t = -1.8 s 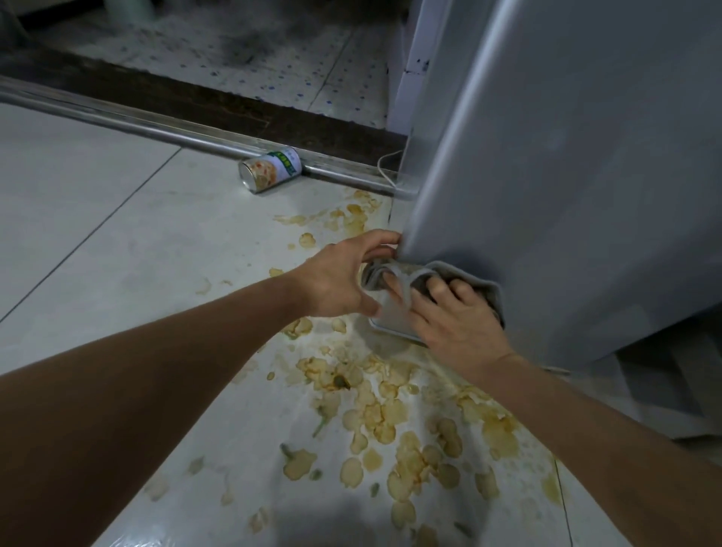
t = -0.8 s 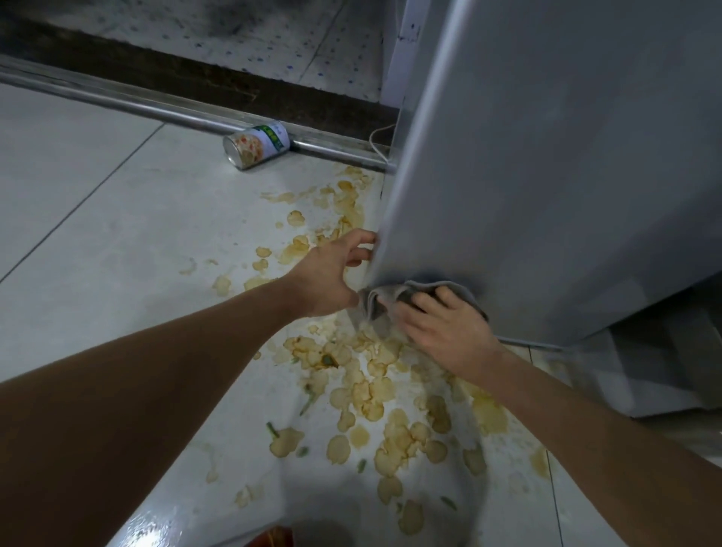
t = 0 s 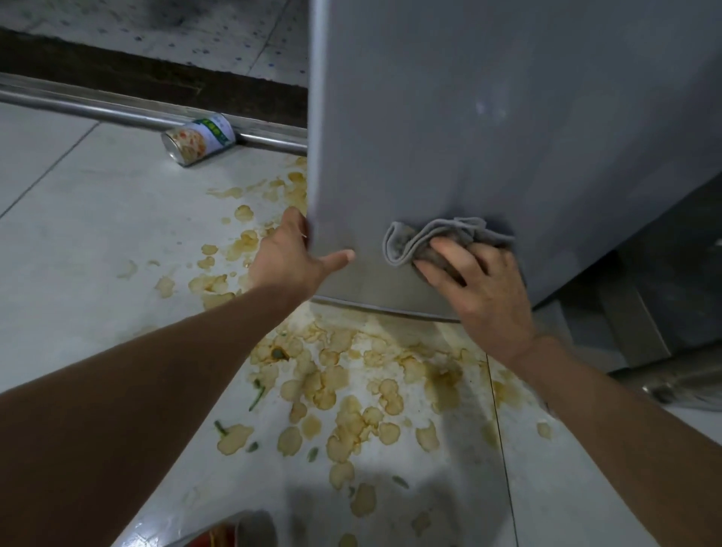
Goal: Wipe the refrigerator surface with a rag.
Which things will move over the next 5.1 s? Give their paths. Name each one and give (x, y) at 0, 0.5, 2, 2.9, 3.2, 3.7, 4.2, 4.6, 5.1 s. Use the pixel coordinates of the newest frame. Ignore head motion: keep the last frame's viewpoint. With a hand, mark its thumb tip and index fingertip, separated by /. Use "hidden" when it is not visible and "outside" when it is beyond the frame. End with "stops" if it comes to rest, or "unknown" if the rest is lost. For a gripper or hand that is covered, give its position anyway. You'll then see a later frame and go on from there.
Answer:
gray cleaning rag: (442, 245) (516, 233) (481, 321) (322, 295) (282, 311) (450, 342) (527, 326) (514, 322) (569, 279)
left hand: (354, 252)/(308, 232) (351, 247)/(305, 228) (353, 248)/(310, 231) (275, 278)/(308, 231) (253, 277)/(282, 230) (370, 278)/(388, 231) (542, 262)/(590, 235) (561, 223)/(595, 208) (554, 229)/(595, 215)
right hand: (447, 260)/(419, 244) (505, 253)/(499, 231) (475, 314)/(507, 318) (329, 304)/(362, 304) (299, 311)/(306, 293) (472, 346)/(481, 321) (537, 339)/(556, 315) (531, 313)/(539, 295) (577, 282)/(593, 248)

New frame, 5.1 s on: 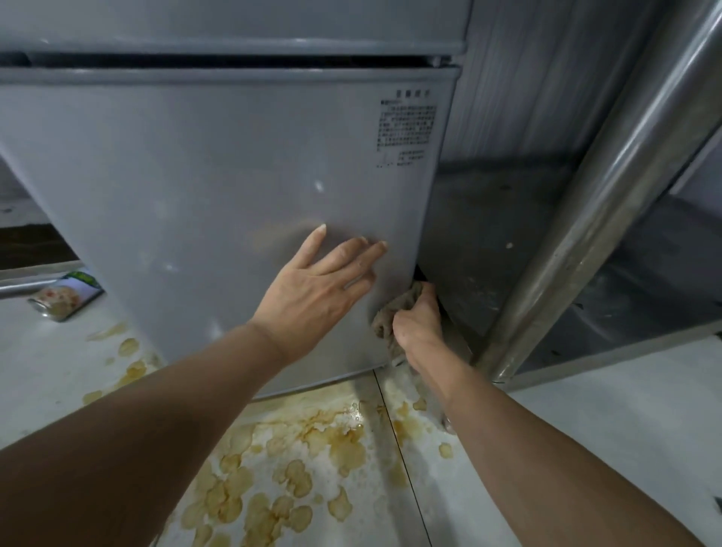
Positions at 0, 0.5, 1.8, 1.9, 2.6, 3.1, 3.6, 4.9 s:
gray cleaning rag: (397, 316) (416, 224) outside outside outside hidden hidden hidden
left hand: (335, 295)/(366, 273) (323, 178)/(364, 142) outside outside outside unknown
right hand: (405, 316)/(404, 287) (418, 212)/(432, 179) outside outside outside unknown

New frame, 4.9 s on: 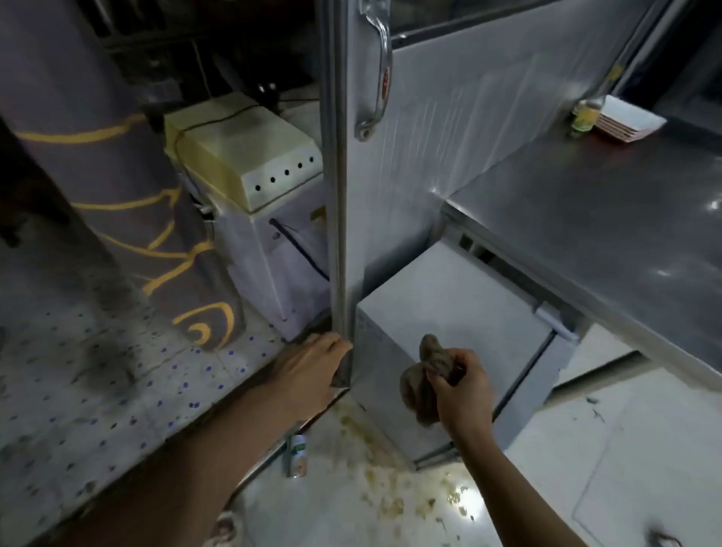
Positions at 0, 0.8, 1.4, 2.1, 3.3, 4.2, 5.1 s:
gray cleaning rag: (426, 378) (367, 316) (395, 333) (477, 416) (430, 399) (383, 361) (367, 335)
left hand: (339, 380)/(354, 336) (325, 333)/(343, 303) (347, 339)/(370, 313) (384, 367)/(402, 345) (374, 354)/(384, 340) (359, 350)/(360, 327) (351, 351)/(345, 332)
right hand: (433, 369)/(439, 353) (366, 330)/(372, 311) (397, 346)/(395, 342) (480, 434)/(483, 420) (421, 418)/(415, 393) (377, 381)/(373, 360) (363, 356)/(359, 335)

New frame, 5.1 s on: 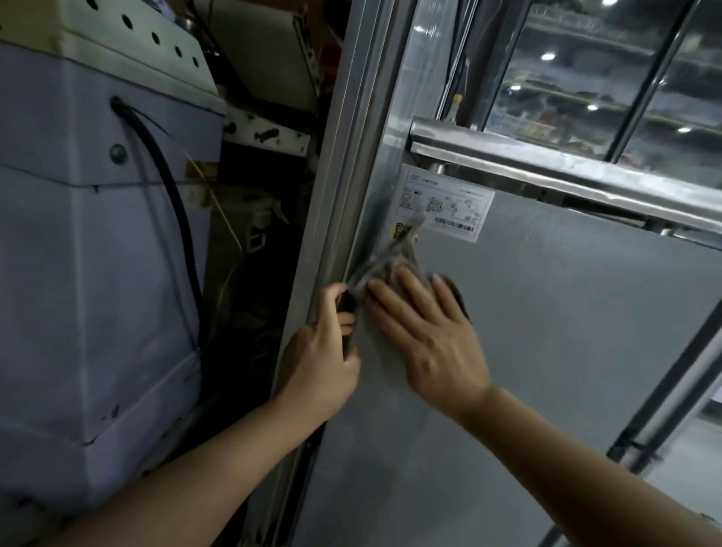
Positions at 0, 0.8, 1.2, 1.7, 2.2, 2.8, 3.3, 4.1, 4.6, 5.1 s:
gray cleaning rag: (397, 276) (450, 365) (498, 417) (680, 345) outside (583, 452) (474, 443) (441, 360) (381, 331) (351, 395)
left hand: (358, 346)/(352, 283) (391, 409)/(397, 330) (418, 438)/(429, 358) (462, 466)/(500, 382) (444, 486)/(491, 399) (407, 484)/(452, 412) (369, 482)/(407, 407) (351, 467)/(333, 386) (337, 467)/(322, 401) (320, 489)/(305, 418)
right hand: (397, 334)/(374, 293) (479, 417)/(446, 373) (511, 476)/(482, 424) (659, 398)/(676, 344) (688, 341)/(721, 287) (562, 488)/(578, 438) (491, 497)/(467, 449) (425, 417)/(415, 367) (372, 377)/(357, 334) (367, 441)/(344, 401)

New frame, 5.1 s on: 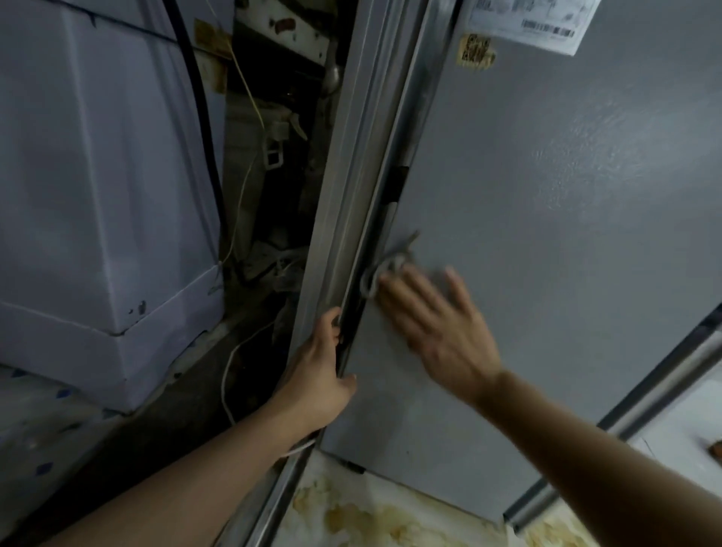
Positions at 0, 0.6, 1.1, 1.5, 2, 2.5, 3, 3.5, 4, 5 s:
gray cleaning rag: (395, 275) (468, 312) (517, 377) (529, 424) (563, 426) (567, 393) (490, 365) (422, 367) (388, 350) (387, 416)
left hand: (360, 371)/(343, 303) (406, 395)/(388, 315) (413, 400)/(389, 317) (409, 403)/(392, 318) (404, 409)/(392, 325) (386, 421)/(385, 336) (375, 428)/(376, 351) (359, 431)/(349, 355) (346, 421)/(334, 355) (327, 458)/(330, 387)
right hand: (413, 321)/(387, 283) (491, 352)/(469, 316) (527, 397)/(514, 365) (547, 471)/(524, 429) (565, 456)/(561, 422) (563, 426)/(566, 383) (492, 397)/(486, 358) (437, 390)/(421, 360) (394, 373)/(379, 340) (398, 448)/(376, 421)

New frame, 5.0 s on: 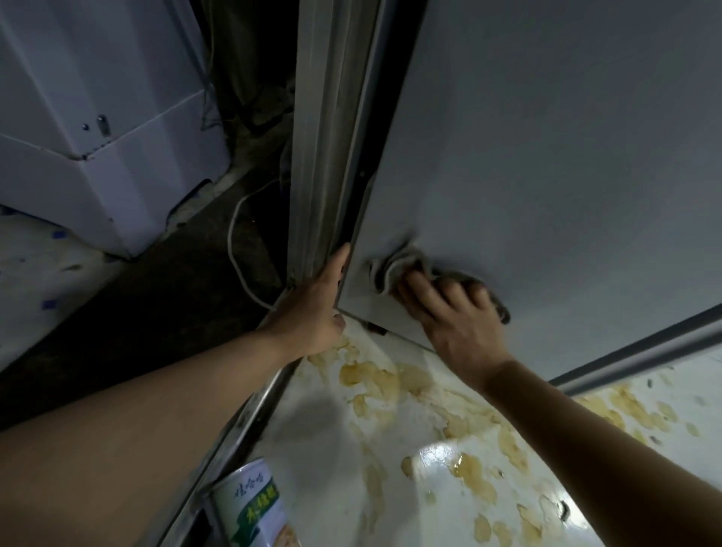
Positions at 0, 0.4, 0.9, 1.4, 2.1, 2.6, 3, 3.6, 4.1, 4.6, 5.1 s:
gray cleaning rag: (417, 274) (483, 265) (537, 295) (619, 327) (511, 382) (403, 328) (455, 353) (350, 303) (438, 346) (540, 386) (621, 387)
left hand: (343, 315)/(347, 237) (355, 328)/(346, 243) (368, 331)/(355, 244) (365, 333)/(346, 244) (360, 341)/(342, 259) (340, 348)/(343, 262) (336, 348)/(344, 264) (307, 340)/(325, 267) (340, 348)/(350, 266) (401, 362)/(413, 293) (493, 370)/(559, 321)
right hand: (428, 310)/(403, 280) (497, 296)/(482, 259) (558, 327)/(535, 294) (650, 350)/(622, 322) (539, 420)/(496, 384) (408, 357)/(375, 331) (484, 380)/(439, 347) (337, 333)/(316, 309) (451, 384)/(410, 359) (536, 416)/(492, 385) (632, 416)/(613, 382)

